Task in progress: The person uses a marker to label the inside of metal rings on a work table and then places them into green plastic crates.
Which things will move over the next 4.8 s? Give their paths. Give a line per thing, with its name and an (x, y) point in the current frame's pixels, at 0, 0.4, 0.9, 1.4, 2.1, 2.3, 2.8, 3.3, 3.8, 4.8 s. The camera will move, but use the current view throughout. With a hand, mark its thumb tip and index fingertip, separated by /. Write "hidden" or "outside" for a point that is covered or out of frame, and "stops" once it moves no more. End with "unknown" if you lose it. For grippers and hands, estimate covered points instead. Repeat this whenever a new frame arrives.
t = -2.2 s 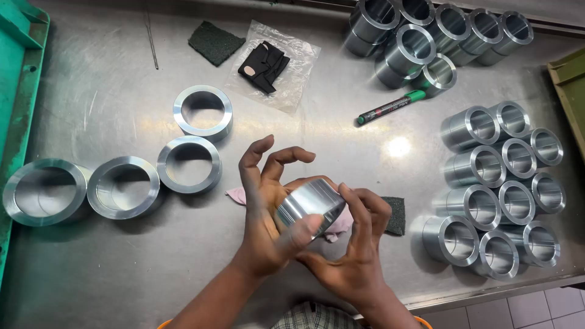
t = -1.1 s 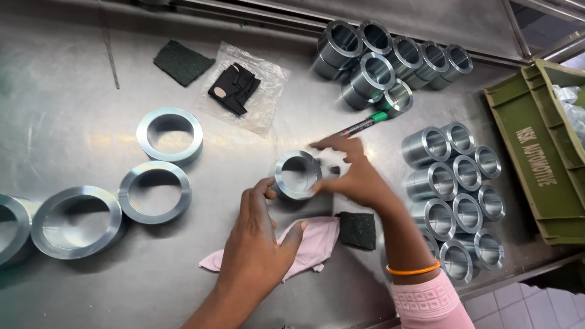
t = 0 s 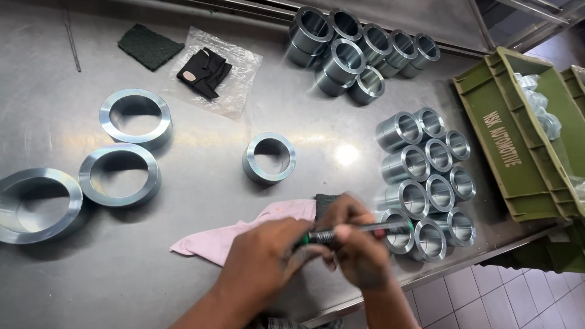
black marker with green cap: (352, 233) (367, 230) (356, 136) (342, 142) (341, 145) (341, 145) (342, 146) (343, 147) (345, 147) (348, 145)
left hand: (326, 258)/(314, 230) (322, 283)/(313, 286) (309, 249)/(285, 248) (288, 217)/(264, 231) (282, 211)/(265, 233) stops
right hand: (344, 228)/(343, 220) (328, 257)/(329, 253) (343, 149)/(335, 138) (311, 158)/(312, 156) (309, 158)/(310, 158) (310, 158)/(309, 158) (309, 158)/(309, 157) (310, 157)/(309, 157) (309, 158)/(309, 157) (311, 153)/(311, 153)

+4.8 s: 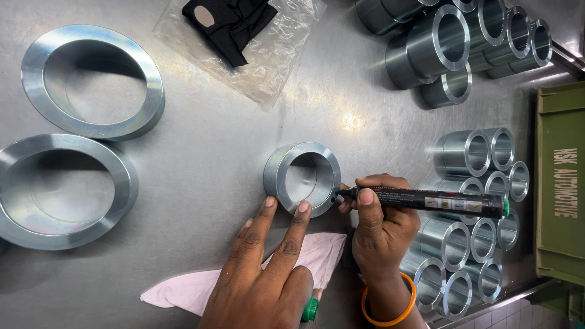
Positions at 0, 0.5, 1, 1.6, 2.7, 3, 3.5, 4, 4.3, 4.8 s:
shiny metal ring: (303, 180) (304, 179) (304, 179) (303, 178) (311, 186) (311, 186) (318, 177) (200, 67) (141, 62) (1, 49)
black marker with green cap: (425, 199) (425, 199) (426, 198) (425, 200) (338, 293) (325, 228) (392, 194) stops
shiny metal ring: (425, 283) (425, 283) (425, 283) (425, 283) (425, 283) (425, 283) (425, 283) (421, 261) (422, 266) (331, 242)
left hand: (317, 272)/(282, 290) (316, 269)/(282, 290) (317, 270)/(281, 289) (316, 268)/(282, 289) (287, 286)/(283, 279) (285, 262)/(283, 260) (313, 201)/(363, 112) (235, 98)/(178, 3) (154, 70)/outside (339, 305)/(342, 263)
right hand: (366, 193)/(362, 185) (365, 192)/(363, 184) (365, 191)/(363, 182) (363, 191)/(360, 183) outside/(299, 325) (327, 271)/(287, 266) (427, 233)/(434, 207) (388, 266)/(406, 239) (409, 281)/(420, 251) (335, 205)/(332, 174)

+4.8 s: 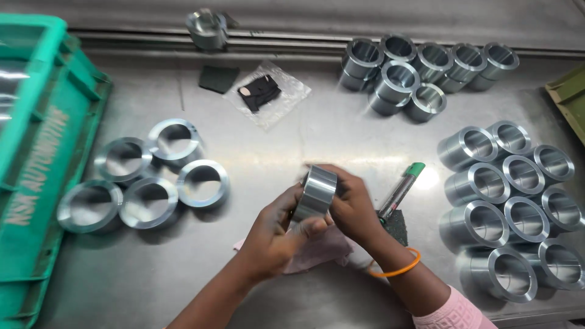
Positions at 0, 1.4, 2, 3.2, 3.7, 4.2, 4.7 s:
shiny metal ring: (316, 195) (323, 210) (294, 191) (291, 199) (297, 196) (307, 188) (282, 210)
left hand: (318, 220)/(325, 206) (333, 248)/(325, 230) (256, 189)/(280, 186) (258, 186)/(288, 191) (260, 178)/(287, 192) (287, 198)/(300, 183) (238, 191)/(292, 184)
right hand: (326, 185)/(316, 164) (317, 206)/(318, 179) (309, 201)/(295, 186) (310, 216)/(307, 190) (327, 193)/(307, 203) (343, 188)/(312, 177) (308, 239)/(302, 216)

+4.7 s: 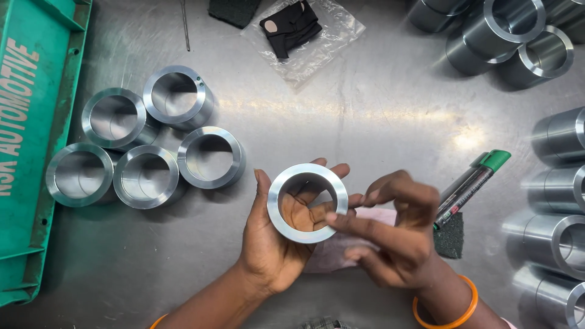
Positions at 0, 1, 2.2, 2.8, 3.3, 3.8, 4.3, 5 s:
shiny metal ring: (307, 203) (281, 211) (260, 113) (250, 116) stops
shiny metal ring: (567, 135) hidden outside (425, 218) (401, 205) (394, 198) (411, 206) (375, 169)
left hand: (251, 172)/(323, 164) (240, 192)/(291, 143) (284, 136)/(278, 89) (375, 226)/(380, 209) (389, 265)/(378, 241) (386, 257)/(375, 232) (395, 262)/(382, 231) (304, 169)/(331, 172)
right hand: (338, 257)/(333, 223) outside/(300, 259) (549, 137)/(568, 92) (362, 186)/(375, 144) (372, 200)/(356, 179) (362, 196)/(358, 166) (370, 189)/(356, 169) (392, 163)/(358, 148)

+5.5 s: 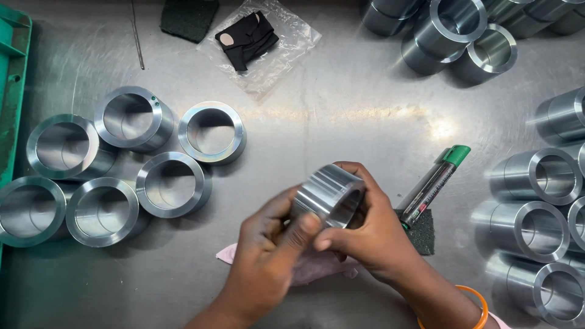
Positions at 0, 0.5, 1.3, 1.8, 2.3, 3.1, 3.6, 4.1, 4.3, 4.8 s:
shiny metal ring: (329, 198) (303, 192) (282, 211) (297, 252) (280, 286) (269, 194) (248, 166) (238, 165) stops
shiny metal ring: (544, 176) (544, 176) (544, 176) (544, 176) (539, 175) (532, 173) (536, 167) (381, 192) (350, 220) (358, 221)
left hand: (312, 217)/(329, 195) (254, 179)/(288, 184) (228, 184)/(299, 171) (257, 197)/(333, 187) (224, 290)/(300, 158) (297, 210)/(287, 161) (280, 180)/(277, 157) (320, 201)/(323, 173) (352, 241)/(359, 218) (365, 273)/(368, 241)
right hand: (315, 240)/(325, 177) (325, 210)/(319, 176) (295, 293)/(283, 245) (327, 304)/(306, 209) (280, 300)/(322, 301) (523, 157)/(545, 159) (494, 147)/(531, 148) (402, 178)/(402, 142) (352, 189)/(341, 161) (348, 205)/(341, 179)

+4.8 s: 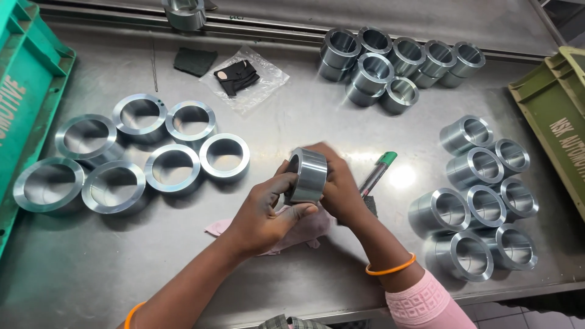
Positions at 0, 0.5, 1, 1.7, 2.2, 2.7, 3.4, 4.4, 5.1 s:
shiny metal ring: (306, 175) (308, 178) (306, 181) (282, 173) (288, 182) (271, 179) (287, 180) (269, 191) (242, 190)
left hand: (312, 210)/(314, 191) (312, 214)/(313, 190) (309, 214)/(310, 190) (246, 160)/(264, 169) (261, 170)/(278, 177) (239, 162)/(265, 172) (260, 164)/(277, 171) (242, 159)/(269, 154) (204, 169)/(241, 119)
right hand: (302, 177)/(298, 161) (299, 178)/(290, 167) (301, 180)/(296, 168) (303, 163)/(287, 156) (262, 213)/(287, 156) (293, 180)/(286, 164) (314, 165)/(291, 171) (261, 226)/(256, 175) (305, 238)/(283, 202)

